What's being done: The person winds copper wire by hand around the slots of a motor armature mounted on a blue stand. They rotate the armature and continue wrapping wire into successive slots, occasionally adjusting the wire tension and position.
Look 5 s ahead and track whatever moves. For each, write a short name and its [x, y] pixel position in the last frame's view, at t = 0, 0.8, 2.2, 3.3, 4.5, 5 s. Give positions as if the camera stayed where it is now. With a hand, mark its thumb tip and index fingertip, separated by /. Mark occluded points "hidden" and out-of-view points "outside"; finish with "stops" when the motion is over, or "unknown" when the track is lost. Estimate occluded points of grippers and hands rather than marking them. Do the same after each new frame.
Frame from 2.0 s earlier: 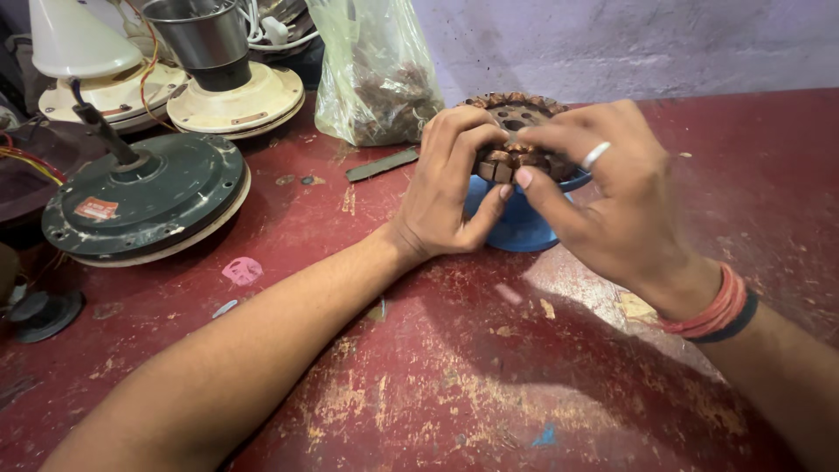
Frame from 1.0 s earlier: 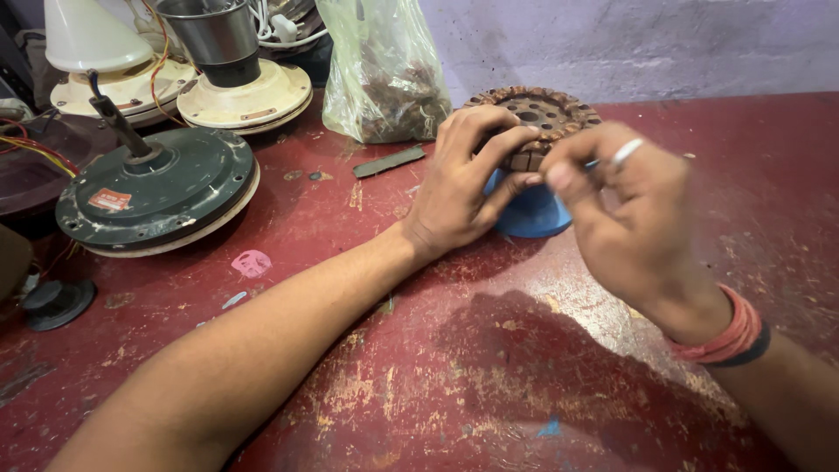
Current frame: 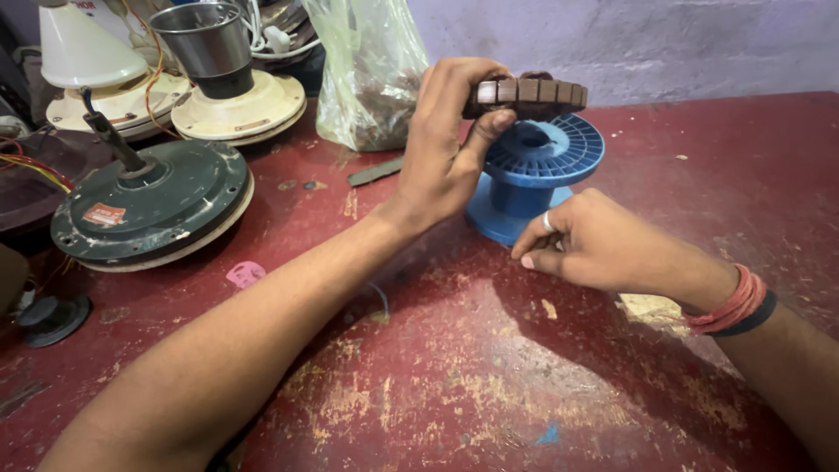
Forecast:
round motor armature with copper coils: [524, 94] [539, 138] [525, 146] [535, 126] [522, 143] [517, 143]
thin copper wire strand: [514, 254] [560, 146] [567, 157] [580, 143] [555, 159] [558, 164]
left hand: [513, 112]/[499, 72] [528, 177]/[524, 129] [526, 195]/[522, 149] [530, 156]/[518, 109] [527, 195]/[524, 149] [523, 197]/[510, 145]
right hand: [525, 263]/[510, 253] [571, 157]/[573, 137] [579, 159]/[576, 161] [593, 139]/[596, 160] [560, 163]/[571, 160] [573, 156]/[579, 173]

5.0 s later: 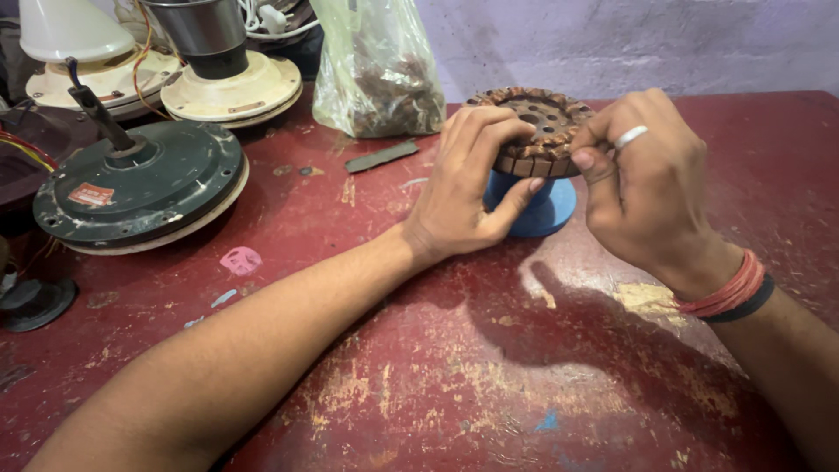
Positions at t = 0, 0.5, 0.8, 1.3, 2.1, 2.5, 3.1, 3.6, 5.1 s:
thin copper wire strand: [572, 151] [566, 159] [559, 175] [554, 168] [572, 160] [582, 142] [599, 150] [570, 183] [533, 201]
left hand: [535, 184]/[526, 129] [529, 185]/[513, 130] [534, 182]/[516, 132] [533, 175]/[528, 123] [531, 164]/[518, 114] [530, 164]/[516, 113] [527, 159]/[514, 111] [522, 148]/[505, 102] [520, 167]/[521, 121]
right hand: [588, 143]/[593, 160] [572, 150]/[580, 164] [571, 168]/[578, 176] [555, 183]/[580, 164] [570, 165]/[592, 166] [596, 131]/[586, 147] [617, 148]/[610, 185] [583, 182]/[590, 214] [545, 202]/[538, 212]

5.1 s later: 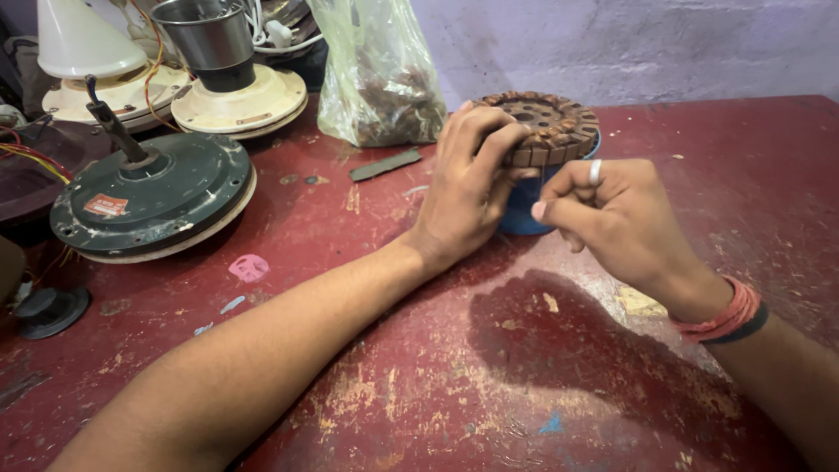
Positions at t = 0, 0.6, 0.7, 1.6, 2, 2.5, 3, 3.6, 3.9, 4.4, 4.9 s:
round motor armature with copper coils: [537, 126] [535, 129] [537, 128] [535, 130] [535, 130] [535, 130] [535, 130] [535, 130] [535, 130] [535, 130] [561, 130]
thin copper wire strand: [536, 205] [562, 231] [561, 233] [570, 173] [538, 208] [543, 226] [500, 252] [509, 241] [503, 273] [486, 252] [652, 125]
left hand: [522, 171]/[522, 127] [528, 178]/[532, 132] [530, 180]/[533, 132] [542, 205]/[541, 188] [525, 183]/[520, 168] [526, 204]/[518, 196] [441, 129]/[448, 144] [458, 142]/[459, 159] [461, 214]/[440, 212] [473, 174]/[490, 86] [533, 159]/[533, 103]
right hand: [547, 205]/[541, 215] [569, 224]/[576, 242] [570, 226]/[575, 244] [607, 158]/[598, 166] [548, 214]/[549, 215] [557, 235]/[551, 231] [509, 264]/[508, 257] [522, 244]/[532, 250] [513, 285]/[528, 279] [493, 262]/[503, 256] [689, 110]/[685, 122]

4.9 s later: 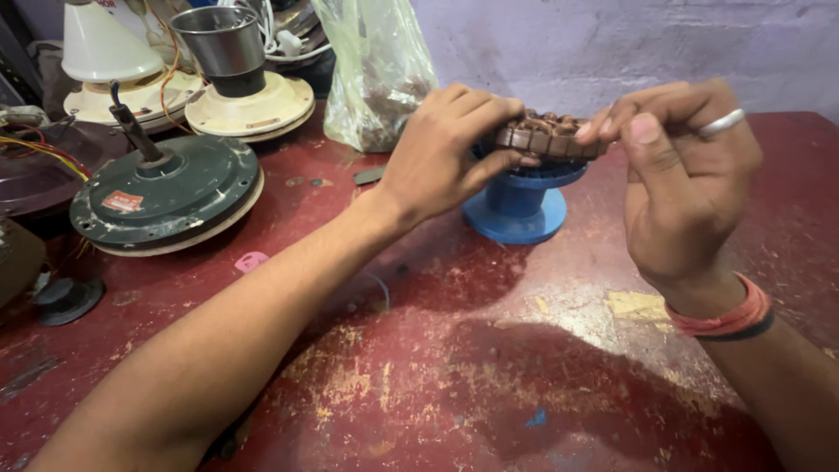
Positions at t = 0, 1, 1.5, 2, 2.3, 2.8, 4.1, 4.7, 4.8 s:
round motor armature with copper coils: [544, 136] [530, 141] [520, 135] stops
thin copper wire strand: [613, 131] [531, 247] [581, 142] [566, 156] [560, 171] [541, 209] [547, 164] [551, 168] [534, 184]
left hand: [515, 162]/[515, 110] [487, 166]/[494, 119] [485, 159]/[483, 114] [488, 161]/[481, 114] [486, 159]/[481, 113] [486, 158]/[481, 113] [480, 157]/[478, 114] stops
right hand: [645, 118]/[642, 129] [585, 229]/[582, 242] [596, 147]/[580, 122] [573, 154]/[580, 150] [566, 170]/[573, 173] [544, 205]/[548, 209] [563, 162]/[555, 172] [563, 164]/[558, 172] [546, 187]/[540, 196]

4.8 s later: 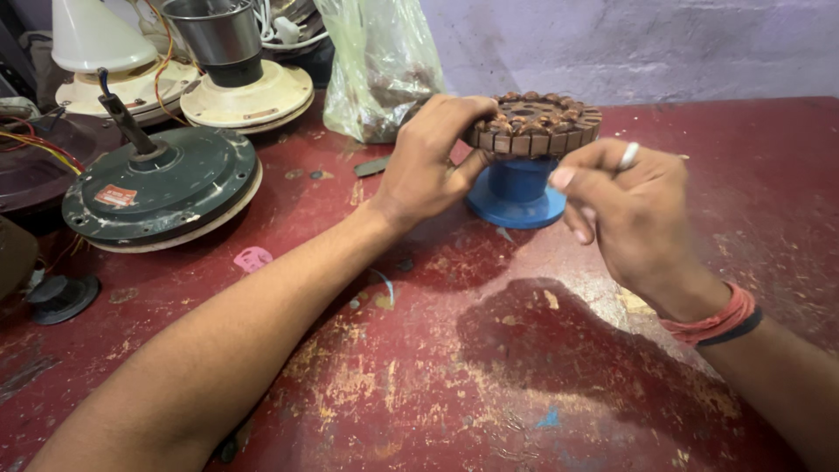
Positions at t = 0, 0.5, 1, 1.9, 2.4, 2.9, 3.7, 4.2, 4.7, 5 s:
translucent green plastic bag of scrap: [381, 72] [381, 72] [381, 72] [381, 72] [381, 72] [381, 72] [406, 67] [374, 136] [384, 132] [376, 123]
thin copper wire strand: [552, 174] [548, 180] [588, 156] [557, 182] [555, 190] [560, 196] [555, 192] [552, 196] [562, 190] [560, 187]
left hand: [490, 150]/[491, 103] [487, 153]/[491, 106] [490, 157]/[495, 109] [392, 63]/[402, 34] [427, 235]/[425, 219] [386, 104]/[399, 91] [381, 67]/[378, 81] [413, 74]/[414, 85] [393, 133]/[385, 116] [367, 77]/[386, 51]
right hand: [565, 177]/[559, 187] [570, 172]/[562, 174] [629, 129]/[624, 131] [573, 175]/[559, 187] [574, 184]/[567, 195] [579, 184]/[570, 198] [573, 179]/[566, 197] [572, 183]/[563, 198] [582, 179]/[568, 195] [577, 185]/[574, 196]

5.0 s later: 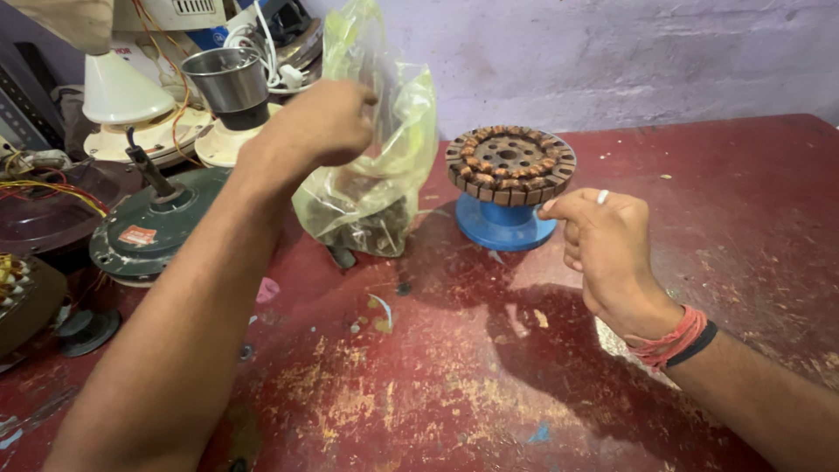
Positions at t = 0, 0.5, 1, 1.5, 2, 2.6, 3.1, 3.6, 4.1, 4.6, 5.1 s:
thin copper wire strand: [539, 212] [544, 228] [527, 216] [521, 215] [508, 212] [536, 204] [547, 191] [560, 223] [547, 264] [553, 257] [531, 241]
left hand: [360, 119]/[377, 95] [500, 244]/[512, 206] [509, 221]/[506, 224] [517, 206]/[520, 213] [520, 220]/[516, 232] [515, 214]/[537, 219] [522, 223]/[540, 219] [521, 223]/[535, 222] [529, 225]/[542, 220] [541, 245]/[536, 264] [508, 236]/[527, 254]
right hand: [554, 210]/[551, 220] [559, 217]/[560, 226] [545, 213]/[540, 220] [520, 223]/[516, 233] [522, 208]/[528, 212] [545, 186]/[542, 190] [571, 169]/[572, 184] [593, 227]/[605, 238] [574, 303]/[573, 305] [572, 263]/[578, 271] [536, 230]/[532, 236]

